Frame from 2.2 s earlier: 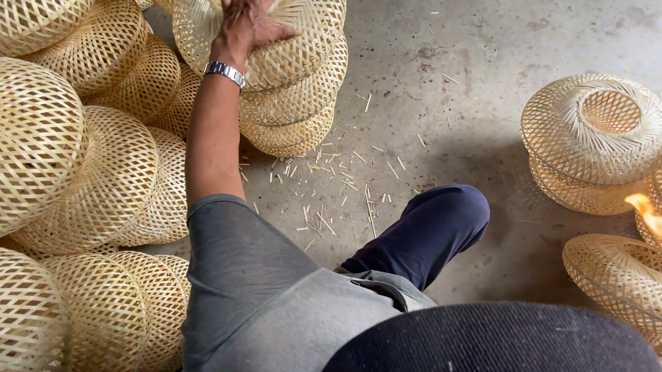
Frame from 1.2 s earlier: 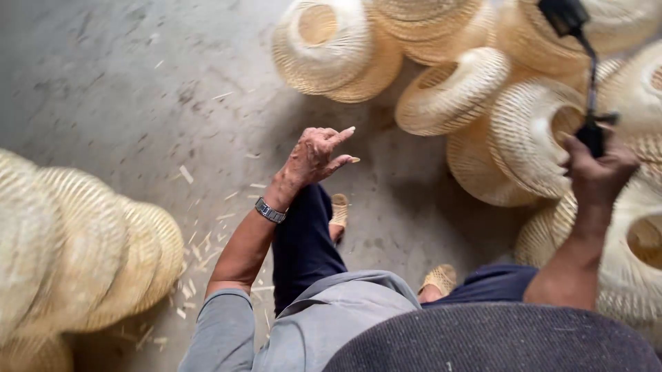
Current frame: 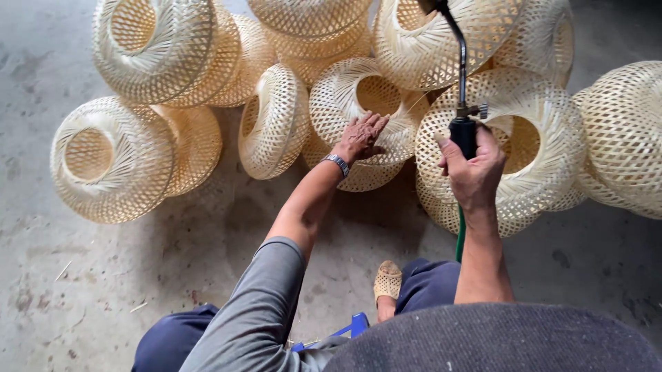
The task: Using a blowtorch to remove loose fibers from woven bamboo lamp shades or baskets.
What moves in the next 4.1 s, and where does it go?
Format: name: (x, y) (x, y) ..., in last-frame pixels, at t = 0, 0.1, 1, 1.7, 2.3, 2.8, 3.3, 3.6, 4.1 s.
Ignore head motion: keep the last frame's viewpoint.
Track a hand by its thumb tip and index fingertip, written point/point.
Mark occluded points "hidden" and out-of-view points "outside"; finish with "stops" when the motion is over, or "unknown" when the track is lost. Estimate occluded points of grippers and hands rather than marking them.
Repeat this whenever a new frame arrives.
blowtorch with green hose: (462, 103) (459, 102) (388, 126) (411, 121) (321, 192) (317, 182) (313, 158) (310, 145) (287, 127)
woven bamboo lamp shade: (367, 110) (366, 107) (341, 272) (237, 215) (246, 211) (246, 212) (251, 205) (242, 218) (242, 218)
left hand: (385, 152)/(387, 115) (383, 156)/(388, 110) (348, 298)/(346, 274) (262, 227)/(242, 214) (282, 229)/(267, 217) (256, 222)/(213, 230) (248, 211)/(197, 209) (202, 195)/(139, 178) (126, 216)/(91, 206)
right hand: (440, 135)/(448, 137) (440, 136)/(448, 138) (396, 166)/(409, 145) (414, 155)/(424, 148) (353, 203)/(355, 194) (348, 200)/(348, 184) (342, 174)/(344, 161) (339, 164)/(340, 148) (318, 142)/(315, 125)

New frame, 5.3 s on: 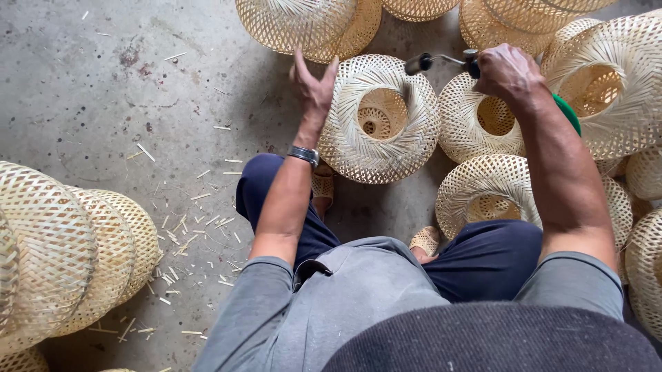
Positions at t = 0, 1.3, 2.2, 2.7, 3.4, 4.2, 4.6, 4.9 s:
blowtorch with green hose: (455, 61) (403, 36) (376, 47) (350, 57) (353, 81) (375, 96) (389, 124) (403, 127)
woven bamboo lamp shade: (376, 119) (381, 105) (373, 89) stops
left hand: (340, 68)/(300, 50) (355, 126)/(318, 125) (327, 75)/(294, 62) (279, 40)/(235, 25) (282, 36)/(241, 22) (285, 38)/(246, 25) (292, 35)/(255, 21) (295, 33)/(265, 20)
right hand: (483, 85)/(484, 77) (426, 40)/(430, 45) (401, 55)/(391, 55) (374, 68)/(378, 72) (382, 94)/(382, 98) (405, 115)/(403, 118) (421, 136)/(420, 136) (431, 152)/(432, 147)

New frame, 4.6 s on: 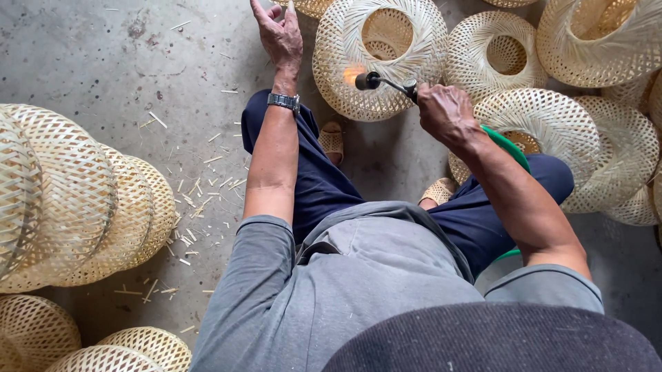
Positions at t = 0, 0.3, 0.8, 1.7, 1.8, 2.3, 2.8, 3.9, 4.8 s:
blowtorch with green hose: (399, 88) (414, 90) (440, 109) (482, 86) (481, 96) (506, 88) (505, 75) (504, 88) (459, 69)
woven bamboo lamp shade: (381, 54) (381, 54) (381, 54) (381, 54) (381, 54) (380, 65) (376, 82) (383, 75) (369, 84)
left hand: (290, 3)/outside (293, 1)/outside (300, 2)/outside (314, 9)/outside (320, 13)/outside (380, 106)/(380, 64) (371, 139)/(381, 89) (372, 140)/(388, 104) (380, 157)/(394, 107)
right hand: (435, 98)/(433, 98) (446, 113)/(447, 108) (470, 130)/(470, 123) (491, 122)/(501, 111) (490, 126)/(500, 112) (511, 120)/(519, 114) (506, 108)/(519, 107) (515, 129)/(525, 109) (465, 115)/(478, 102)

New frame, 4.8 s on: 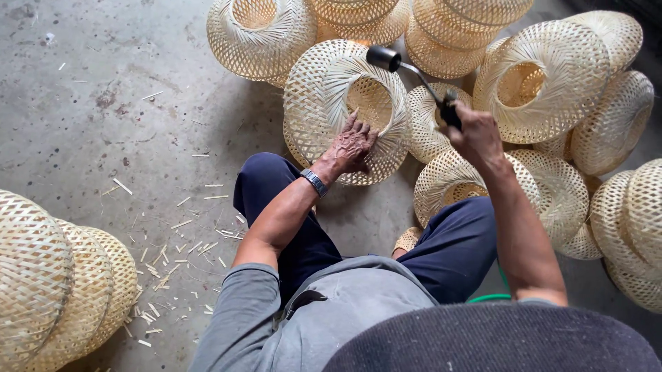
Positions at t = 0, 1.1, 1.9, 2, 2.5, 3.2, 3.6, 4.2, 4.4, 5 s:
blowtorch with green hose: (429, 88) (379, 108) (404, 102) (400, 107) (403, 91) (411, 94) (407, 127) (409, 108) stops
woven bamboo lamp shade: (349, 112) (324, 98) (365, 92) (367, 92) (382, 93) (390, 94) (402, 99) (399, 97) (399, 102) (383, 118)
left hand: (366, 173)/(375, 127) (362, 153)/(356, 138) (359, 144)/(357, 138) (358, 143)/(358, 137) (361, 143)/(363, 135) (362, 147)/(366, 138) (363, 146)/(369, 139) (362, 155)/(370, 139) (365, 164)/(374, 141) (377, 172)/(391, 136)
right hand: (439, 125)/(448, 115) (408, 114)/(412, 117) (425, 121)/(427, 125) (428, 124)/(429, 130) (433, 116)/(435, 107) (440, 118)/(441, 110) (425, 143)/(434, 141) (426, 133)/(429, 135) (425, 132)/(426, 135) (424, 134)/(430, 130)

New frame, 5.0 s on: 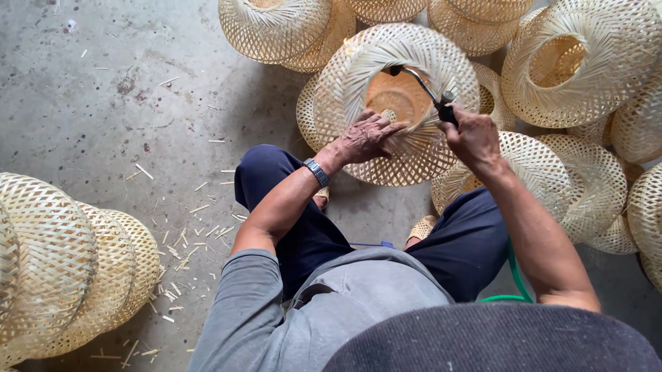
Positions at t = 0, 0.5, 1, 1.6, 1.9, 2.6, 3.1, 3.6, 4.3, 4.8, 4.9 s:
blowtorch with green hose: (429, 93) (403, 111) (385, 100) (405, 95) (416, 97) (425, 101) (419, 101) (421, 128) (415, 116) (415, 126) (422, 104)
woven bamboo lamp shade: (397, 104) (368, 126) (336, 109) (361, 86) (375, 90) (393, 82) (381, 83) (421, 90) (383, 87) (373, 91) (372, 95)
left hand: (390, 161)/(406, 123) (399, 155)/(401, 124) (383, 147)/(380, 133) (374, 144)/(370, 139) (373, 139)/(372, 131) (375, 137)/(378, 126) (374, 135)/(380, 122) (380, 148)/(395, 139) (386, 151)/(393, 132) (385, 146)/(398, 129) (388, 153)/(401, 130)
right hand: (442, 121)/(449, 117) (435, 134)/(433, 113) (414, 115)/(415, 99) (431, 96)/(430, 100) (437, 96)/(439, 96) (449, 114)/(456, 117) (448, 117)/(452, 119) (438, 142)/(435, 140) (434, 137)/(444, 126) (435, 142)/(443, 138) (433, 133)/(446, 120)

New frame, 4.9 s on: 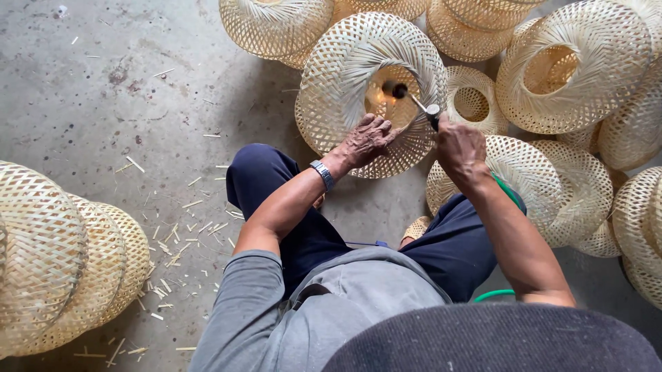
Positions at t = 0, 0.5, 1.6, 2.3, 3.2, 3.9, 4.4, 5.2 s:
blowtorch with green hose: (421, 105) (406, 116) (425, 74) (483, 87) (488, 78) (456, 102) (466, 96) (462, 99)
woven bamboo lamp shade: (372, 94) (354, 91) (378, 77) (349, 70) (337, 36) (298, 19) outside (289, 30)
left hand: (386, 152)/(399, 130) (384, 140)/(387, 123) (378, 142)/(392, 124) (373, 116)/(365, 84) (336, 14)/(332, 25) outside outside (246, 5)/outside
right hand: (431, 134)/(444, 122) (430, 130)/(434, 130) (454, 88)/(457, 93) (491, 133)/(495, 121) (498, 119)/(508, 109) (471, 133)/(476, 121) (473, 133)/(480, 121) (466, 132)/(473, 123)

